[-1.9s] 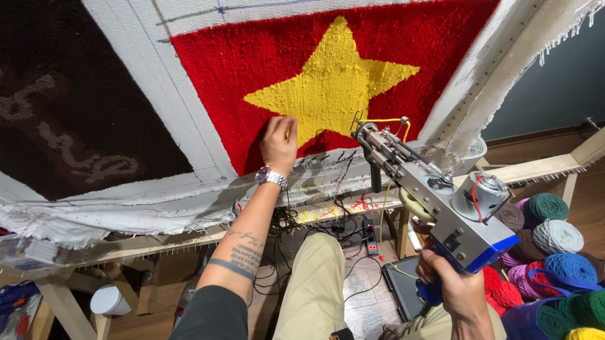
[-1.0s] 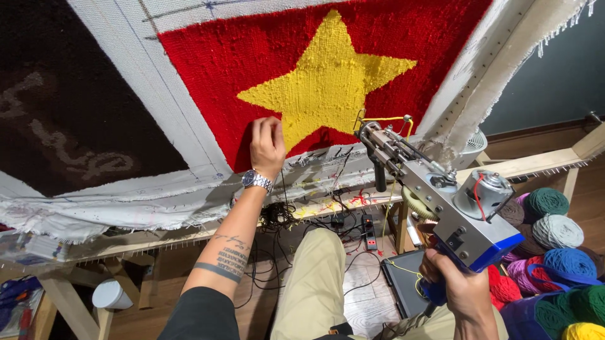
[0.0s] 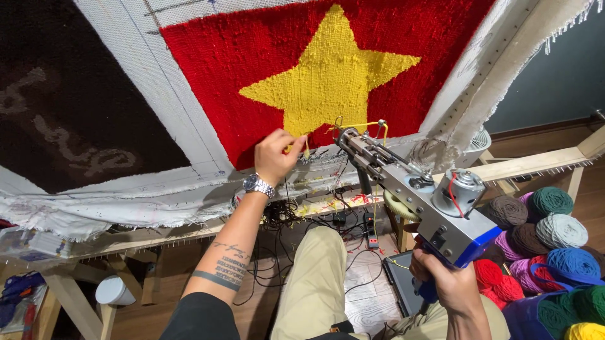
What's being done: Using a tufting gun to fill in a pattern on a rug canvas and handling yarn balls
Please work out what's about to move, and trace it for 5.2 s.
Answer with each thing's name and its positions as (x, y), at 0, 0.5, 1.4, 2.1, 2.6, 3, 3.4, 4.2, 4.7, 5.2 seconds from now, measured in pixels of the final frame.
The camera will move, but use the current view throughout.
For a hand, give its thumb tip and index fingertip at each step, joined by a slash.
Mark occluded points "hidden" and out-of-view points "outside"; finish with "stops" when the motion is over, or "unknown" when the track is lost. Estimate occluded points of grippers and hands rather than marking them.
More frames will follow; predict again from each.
silver and blue tufting gun: (425, 208) (398, 193) (379, 184) (361, 166) (332, 174) (338, 169) (338, 169) (337, 169) (334, 169) (327, 175)
left hand: (304, 138)/(297, 146) (331, 185)/(333, 172) (336, 183)/(336, 179) (312, 166)/(318, 159) (286, 150)/(275, 160) (279, 144)/(268, 155) (280, 144)/(271, 153) (278, 145)/(268, 157) (273, 147)/(267, 155) (272, 144)/(263, 150)
right hand: (419, 256)/(422, 250) (403, 244)/(406, 241) (376, 228)/(379, 235) (343, 209)/(337, 200) (322, 208)/(341, 199) (308, 201)/(306, 191) (308, 200)/(307, 189) (307, 201)/(306, 188) (305, 201)/(302, 189) (293, 205)/(294, 196)

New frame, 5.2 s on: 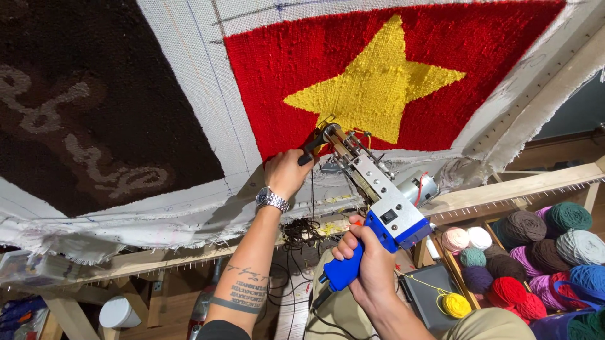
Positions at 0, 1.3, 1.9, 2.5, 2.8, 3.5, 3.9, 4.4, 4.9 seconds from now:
silver and blue tufting gun: (382, 195) (384, 194) (389, 188) (411, 191) (439, 194) (500, 220) (518, 225) (517, 228) (509, 235)
left hand: (314, 159)/(303, 164) (313, 161)/(305, 166) (316, 159)/(305, 166) (329, 162)/(322, 173) (358, 179)/(360, 175) (348, 134)/(339, 125) (342, 129)/(340, 126) (338, 139)/(335, 135) (330, 162)/(329, 162)
right hand: (353, 228)/(353, 219) (358, 229)/(355, 217) (363, 225)/(362, 215) (390, 230)/(381, 208) (431, 248)/(412, 223) (483, 268)/(482, 256) (503, 277)/(501, 264) (500, 280)/(496, 259) (499, 291)/(499, 276)

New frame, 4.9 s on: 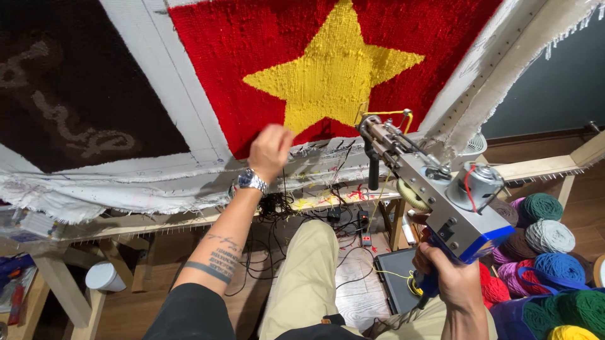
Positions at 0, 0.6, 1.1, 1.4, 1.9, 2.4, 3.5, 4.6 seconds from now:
silver and blue tufting gun: (439, 198) (388, 185) (386, 181) (390, 180) (388, 179) (377, 173) (355, 167) (342, 168)
left hand: (289, 133)/(290, 133) (336, 183)/(335, 173) (337, 172)/(333, 170) (333, 180)/(333, 177) (328, 184)/(329, 179) (331, 176)/(327, 170) (316, 152)/(312, 167) (294, 152)/(288, 165)
right hand: (425, 248)/(427, 235) (384, 232)/(388, 241) (382, 225)/(387, 230) (389, 227)/(391, 225) (387, 225)/(387, 221) (374, 218)/(375, 216) (349, 211)/(357, 204) (323, 202)/(324, 204)

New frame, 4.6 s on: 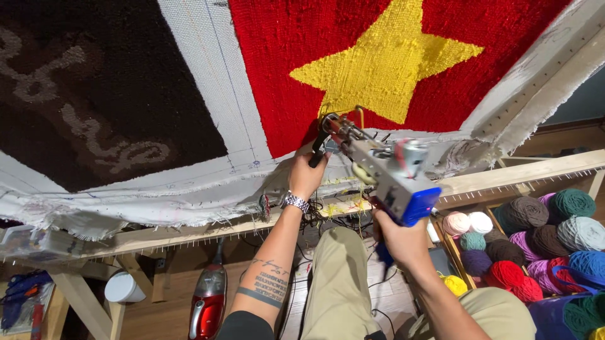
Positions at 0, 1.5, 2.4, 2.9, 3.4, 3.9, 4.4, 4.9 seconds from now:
silver and blue tufting gun: (388, 174) (436, 194) (475, 189) (465, 151) (464, 138) stops
left hand: (328, 156)/(321, 170) (355, 156)/(338, 130) (354, 46)/outside (378, 5)/(376, 9) (381, 5)/(376, 9) (380, 7)/(376, 13) stops
right hand: (375, 213)/(375, 215) (444, 245)/(448, 226) (470, 240)/(470, 228) (464, 210)/(475, 186) (460, 196)/(465, 176) stops

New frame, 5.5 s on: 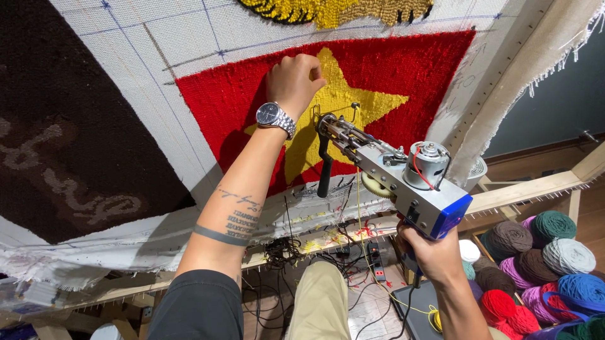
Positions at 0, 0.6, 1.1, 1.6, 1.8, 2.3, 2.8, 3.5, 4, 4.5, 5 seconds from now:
silver and blue tufting gun: (403, 179) (393, 171) (388, 168) (403, 165) (407, 167) (419, 193) (408, 183) (398, 170) (353, 156) (366, 153) (358, 158)
left hand: (320, 77)/(315, 82) (322, 86)/(318, 84) (331, 157)/(341, 164) (327, 158)/(331, 175) (327, 161)/(331, 177) (331, 179)/(336, 187) (317, 173)/(322, 182) (311, 165)/(313, 179) (296, 145)/(300, 160) (288, 138)/(282, 154) (283, 134)/(271, 147)
right hand: (407, 232)/(412, 210) (394, 225)/(393, 232) (391, 223)/(408, 198) (409, 217)/(408, 219) (414, 220)/(413, 221) (430, 251)/(431, 229) (417, 242)/(417, 225) (405, 229)/(406, 209) (363, 211)/(378, 185) (358, 203)/(358, 217) (357, 209)/(375, 198)

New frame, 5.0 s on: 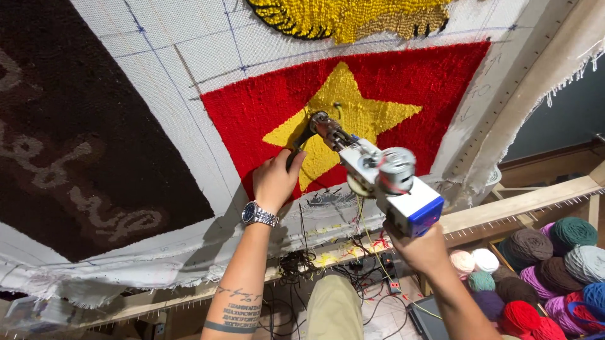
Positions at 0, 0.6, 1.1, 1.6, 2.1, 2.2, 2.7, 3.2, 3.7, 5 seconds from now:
silver and blue tufting gun: (380, 176) (379, 183) (376, 182) (375, 184) (374, 185) (377, 186) (419, 210) (416, 266) (416, 315) (392, 291)
left hand: (304, 154)/(291, 166) (301, 155)/(286, 161) (300, 155)/(286, 161) (299, 156)/(285, 164) (298, 156)/(285, 165) (300, 156)/(288, 165) (341, 195)/(338, 208) (351, 247)/(350, 257) (357, 275)/(356, 281) (342, 281)/(341, 276)
right hand: (382, 227)/(399, 216) (380, 233)/(380, 215) (376, 234)/(378, 230) (373, 236)/(374, 234) (374, 236)/(376, 238) (375, 237)/(379, 233) (430, 269)/(430, 256) (460, 333)/(455, 296) (417, 291)/(398, 266) outside/(430, 304)

